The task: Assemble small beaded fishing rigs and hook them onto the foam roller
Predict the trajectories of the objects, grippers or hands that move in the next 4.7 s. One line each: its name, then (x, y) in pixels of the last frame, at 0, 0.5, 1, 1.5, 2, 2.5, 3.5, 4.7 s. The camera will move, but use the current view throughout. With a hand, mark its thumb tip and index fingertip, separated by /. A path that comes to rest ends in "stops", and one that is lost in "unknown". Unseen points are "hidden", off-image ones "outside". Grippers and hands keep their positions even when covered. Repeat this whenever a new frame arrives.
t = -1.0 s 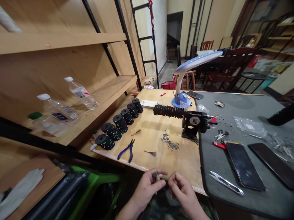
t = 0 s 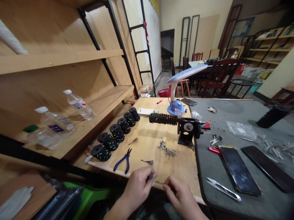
gray bundle of small rig parts with white stem: (151, 176) (145, 153) stops
left hand: (153, 174)/(154, 180) (146, 153)/(148, 151) (168, 158)/(171, 159) (165, 163)/(168, 164) (151, 173)/(154, 176) (156, 179)/(156, 183) (153, 181)/(154, 185) (153, 181)/(155, 185)
right hand: (164, 185)/(166, 192) (180, 175)/(181, 183) (179, 178)/(177, 185) (181, 177)/(181, 183) (177, 178)/(177, 184) (159, 184)/(160, 193) (153, 186)/(156, 193) (154, 180)/(156, 188)

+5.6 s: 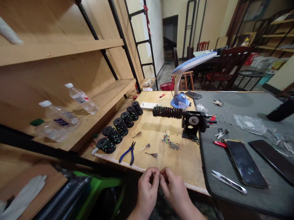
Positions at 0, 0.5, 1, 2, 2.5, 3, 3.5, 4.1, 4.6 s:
gray bundle of small rig parts with white stem: (147, 146) (147, 146) (147, 146) (147, 146) (147, 146) (145, 144) (158, 177) (159, 178) (160, 179)
left hand: (160, 172)/(161, 175) (154, 165)/(153, 174) (144, 163)/(141, 172) (155, 178)/(159, 186) (150, 165)/(153, 169) (146, 146)/(149, 145) (162, 179)/(162, 182) (164, 180)/(162, 184) (165, 182)/(163, 186)
right hand: (160, 175)/(160, 178) (163, 175)/(161, 178) (166, 165)/(161, 166) (166, 180)/(160, 164) (158, 174)/(160, 182) (167, 166)/(167, 173) (164, 174)/(164, 180) (162, 177)/(164, 184) (164, 177)/(164, 184)

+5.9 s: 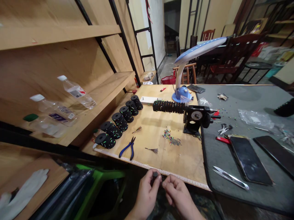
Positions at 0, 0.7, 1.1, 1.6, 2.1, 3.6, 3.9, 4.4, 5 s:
gray bundle of small rig parts with white stem: (155, 175) (157, 178) (159, 179) (160, 179) (160, 180) (153, 165) (142, 158) (159, 175) (157, 170)
left hand: (160, 175)/(160, 179) (160, 178)/(162, 181) (161, 181)/(164, 183) (163, 181)/(164, 184) (164, 183)/(165, 185) (159, 161)/(162, 161) (148, 154)/(150, 155) (168, 177)/(167, 171) (166, 169)/(167, 172)
right hand: (162, 179)/(165, 188) (164, 177)/(166, 186) (165, 174)/(167, 183) (168, 172)/(168, 179) (169, 171)/(171, 177) (168, 177)/(170, 183) (171, 175)/(175, 182) (171, 173)/(175, 180) (165, 171)/(161, 161)

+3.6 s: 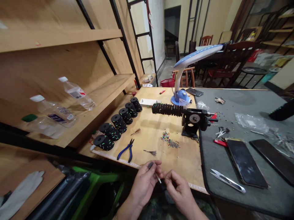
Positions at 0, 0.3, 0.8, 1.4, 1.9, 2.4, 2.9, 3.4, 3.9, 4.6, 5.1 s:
gray bundle of small rig parts with white stem: (151, 167) (141, 160) (157, 177) (156, 171) (136, 142) hidden hidden hidden hidden hidden hidden
brown bundle of small rig parts with orange band: (136, 131) (136, 131) (136, 131) (136, 131) (136, 131) (137, 128) (151, 163) (155, 172) stops
left hand: (157, 164)/(160, 164) (147, 157)/(148, 157) (166, 180)/(165, 174) (164, 171)/(165, 175) (143, 140)/(144, 140) (138, 130)/(139, 130) (160, 164)/(155, 167) (163, 173)/(159, 177) (164, 172)/(160, 171) (161, 174)/(159, 176) (161, 174)/(159, 177)
right hand: (166, 180)/(168, 186) (169, 178)/(172, 184) (169, 176)/(173, 183) (163, 173)/(159, 163) (168, 165)/(169, 173) unknown

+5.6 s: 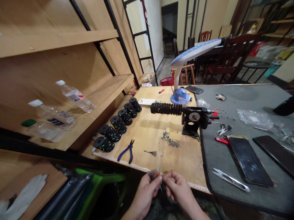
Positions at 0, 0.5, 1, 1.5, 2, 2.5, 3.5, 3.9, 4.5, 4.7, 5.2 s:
gray bundle of small rig parts with white stem: hidden hidden hidden hidden hidden hidden (157, 167) (154, 168) (158, 169) (156, 170) (158, 174)
brown bundle of small rig parts with orange band: (155, 174) (157, 176) (159, 178) (157, 179) (152, 164) (144, 141) (147, 133) stops
left hand: (162, 175)/(160, 179) (165, 177)/(163, 181) (168, 180)/(165, 182) (167, 178)/(166, 181) (158, 168)/(155, 168) (147, 144)/(144, 146) (169, 169)/(166, 169) (167, 167)/(164, 173) (164, 170)/(161, 172) (163, 171)/(159, 177) (166, 176)/(161, 180)
right hand: (162, 173)/(166, 182) (164, 171)/(166, 178) (169, 169)/(169, 176) (167, 172)/(168, 178) (167, 172)/(170, 178) (172, 170)/(176, 176) (169, 169)/(171, 176) (172, 176)/(170, 170) (168, 173)/(171, 180) (168, 173)/(171, 180) (166, 177)/(169, 185)

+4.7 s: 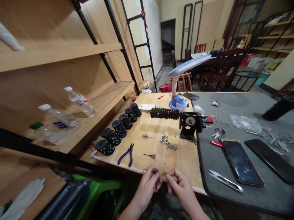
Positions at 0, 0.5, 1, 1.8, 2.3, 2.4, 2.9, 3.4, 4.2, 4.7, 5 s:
gray bundle of small rig parts with white stem: (155, 170) (157, 175) (157, 177) (158, 178) (160, 181) (161, 181) (161, 180) (160, 180) (154, 167) (158, 174) (158, 176)
left hand: (161, 172)/(158, 178) (164, 176)/(159, 181) (164, 178)/(158, 185) (162, 179)/(159, 186) (163, 182)/(164, 187) (163, 183)/(165, 187) (164, 182)/(163, 189) (166, 182)/(164, 185) (158, 167)/(156, 171) (162, 176)/(159, 180) (163, 179)/(159, 181)
right hand: (166, 173)/(169, 181) (164, 177)/(167, 186) (161, 180)/(165, 189) (161, 178)/(165, 188) (162, 178)/(165, 185) (162, 178)/(164, 183) (166, 172)/(167, 179) (167, 172)/(168, 179) (166, 182)/(170, 188) (165, 177)/(168, 185) (165, 179)/(167, 186)

